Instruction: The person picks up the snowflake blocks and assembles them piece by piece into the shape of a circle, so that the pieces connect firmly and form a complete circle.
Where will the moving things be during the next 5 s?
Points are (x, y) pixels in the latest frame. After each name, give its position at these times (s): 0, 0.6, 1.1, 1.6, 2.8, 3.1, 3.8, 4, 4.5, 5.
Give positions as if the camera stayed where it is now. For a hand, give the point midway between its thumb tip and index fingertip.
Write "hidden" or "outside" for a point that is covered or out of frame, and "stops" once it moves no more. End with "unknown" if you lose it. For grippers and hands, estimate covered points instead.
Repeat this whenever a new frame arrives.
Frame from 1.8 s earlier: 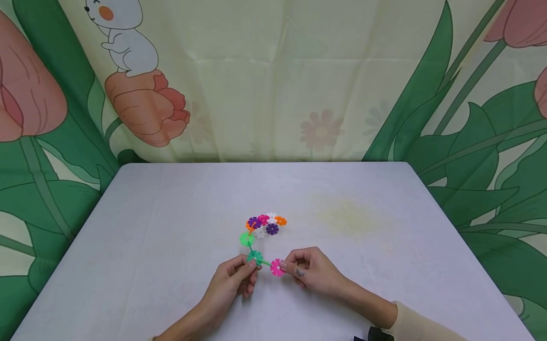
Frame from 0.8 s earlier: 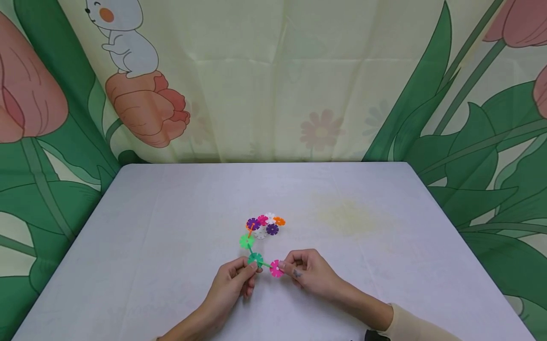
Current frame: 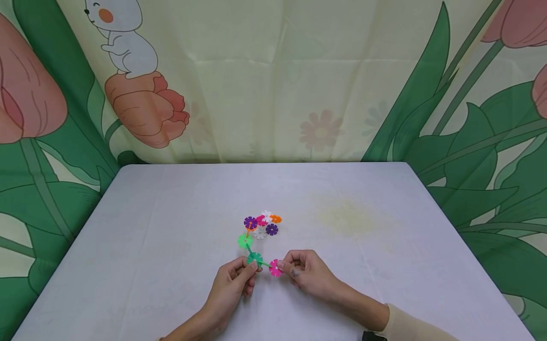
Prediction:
multicolored snowflake block chain: (244, 241) (246, 243) (245, 243) (242, 246) (242, 228) (242, 225) (234, 216) (236, 217) (242, 219) (242, 219)
pink snowflake block: (276, 268) (277, 268) (276, 268) (275, 268) (265, 259) (263, 258) (252, 251) (253, 254) stops
left hand: (263, 269) (264, 269) (264, 269) (264, 273) (269, 263) (267, 261) (254, 254) (254, 256) (256, 260) (256, 260)
right hand: (281, 272) (282, 273) (281, 272) (281, 271) (269, 262) (266, 262) (274, 243) (279, 233) stops

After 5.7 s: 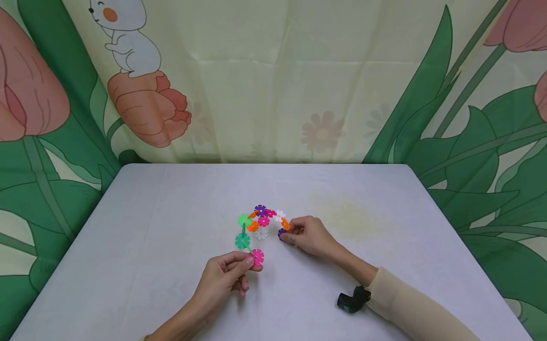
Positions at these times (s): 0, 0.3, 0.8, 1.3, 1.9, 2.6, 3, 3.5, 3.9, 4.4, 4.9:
pink snowflake block: (257, 258) (257, 257) (257, 256) (260, 259) (261, 263) (262, 264) (262, 265) (262, 264) (259, 260) (251, 254) (240, 247)
purple snowflake block: (283, 233) (286, 233) (286, 244) (278, 257) (273, 263) (273, 264) (272, 265) (272, 265) (269, 262) (261, 258) (250, 252)
left hand: (258, 260) (259, 260) (259, 259) (261, 262) (264, 266) (264, 269) (264, 271) (264, 270) (265, 268) (258, 262) (245, 253)
right hand: (287, 241) (290, 241) (292, 252) (286, 265) (281, 270) (280, 271) (279, 273) (277, 273) (273, 270) (268, 266) (269, 243)

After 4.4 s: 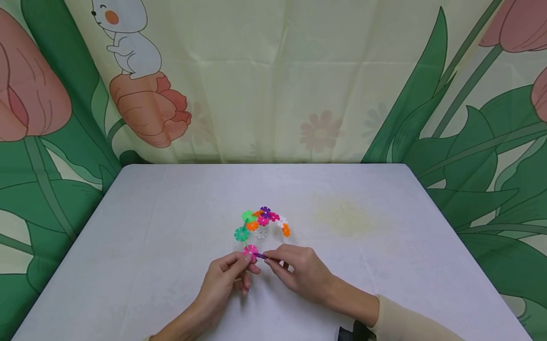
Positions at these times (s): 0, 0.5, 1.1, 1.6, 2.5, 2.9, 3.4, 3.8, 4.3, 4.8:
pink snowflake block: (250, 253) (239, 246) (241, 246) (241, 247) (246, 250) (250, 255) (251, 257) stops
purple snowflake block: (260, 256) (249, 250) (252, 251) (251, 252) (257, 255) (261, 260) (262, 261) (263, 264) stops
white snowflake block: (261, 234) (261, 234) (261, 234) (263, 232) (276, 260) (275, 265) (275, 267) (274, 270) stops
left hand: (257, 261) (244, 251) (246, 252) (245, 253) (251, 259) (256, 265) (257, 266) stops
right hand: (267, 265) (269, 242) (261, 234) (267, 235) (282, 271) (282, 275) (281, 277) (281, 279) stops

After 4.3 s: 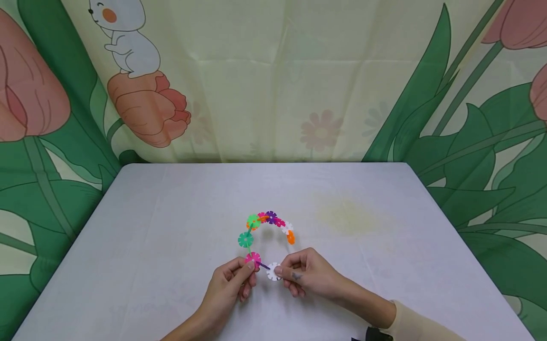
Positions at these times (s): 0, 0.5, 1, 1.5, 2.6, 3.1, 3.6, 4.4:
multicolored snowflake block chain: (254, 222) (254, 220) (253, 220) (256, 215) (235, 199) (240, 202) (244, 202) (244, 206)
pink snowflake block: (253, 261) (253, 261) (252, 261) (250, 253) (225, 237) (228, 239) stops
purple snowflake block: (263, 265) (262, 266) (263, 266) (260, 259) (236, 244) (237, 247) stops
white snowflake block: (273, 271) (272, 273) (271, 271) (268, 265) (244, 249) (247, 252) stops
magenta snowflake block: (262, 217) (262, 217) (262, 217) (262, 217) (262, 217) (262, 217) (265, 220) (284, 233)
left hand: (259, 269) (259, 269) (259, 269) (264, 269) (247, 253) (249, 256) stops
right hand: (280, 280) (278, 281) (278, 279) (273, 273) (269, 251) (266, 220) (268, 223) (287, 242)

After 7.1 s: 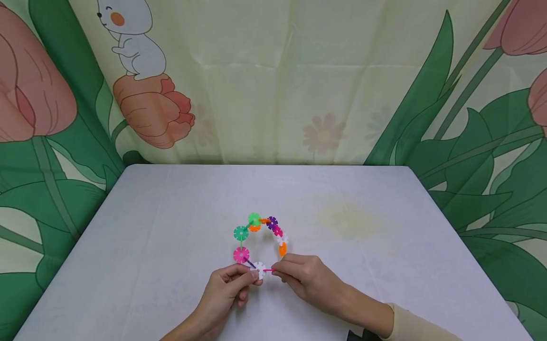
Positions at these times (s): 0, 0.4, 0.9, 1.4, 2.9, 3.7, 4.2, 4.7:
multicolored snowflake block chain: (255, 219) (255, 220) (253, 217) (235, 205) (242, 210) (249, 213) (253, 215) (253, 216)
pink snowflake block: (241, 255) (241, 255) (238, 253) (224, 243) (228, 246) (234, 248) (238, 251) (238, 252)
purple snowflake block: (250, 263) (250, 263) (248, 262) (234, 250) (237, 255) (243, 256) (246, 260) (247, 260)
white snowflake block: (259, 270) (259, 271) (257, 268) (244, 255) (246, 261) (251, 263) (255, 267) (255, 267)
magenta snowflake block: (269, 271) (269, 271) (265, 268) (255, 253) (257, 259) (262, 262) (266, 266) (266, 267)
orange snowflake block: (255, 227) (255, 227) (255, 227) (255, 227) (269, 227) (289, 255) (281, 266) (282, 267)
left hand: (261, 275) (261, 277) (259, 274) (247, 262) (249, 264) (255, 266) (258, 271) (259, 272)
right hand: (277, 279) (276, 281) (271, 276) (275, 264) (276, 230) (294, 264) (288, 276) (288, 275)

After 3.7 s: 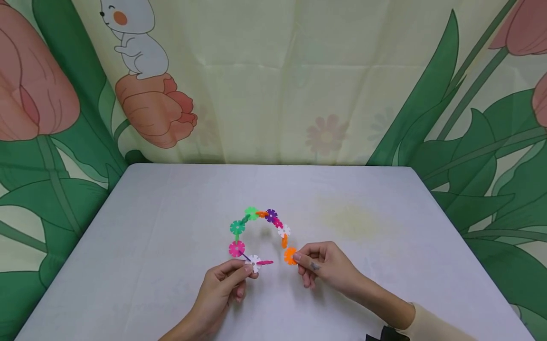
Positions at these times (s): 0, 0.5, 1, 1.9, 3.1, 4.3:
multicolored snowflake block chain: (251, 213) (256, 216) (255, 216) (257, 221) (262, 220) (263, 212)
magenta snowflake block: (265, 262) (268, 267) (269, 267) (270, 273) (268, 271) (258, 264)
orange snowflake block: (291, 256) (284, 267) (284, 267) (282, 272) (280, 271) (270, 267)
left hand: (257, 267) (260, 271) (261, 272) (261, 278) (261, 274) (273, 270)
right hand: (296, 265) (290, 277) (290, 276) (287, 281) (286, 281) (287, 263)

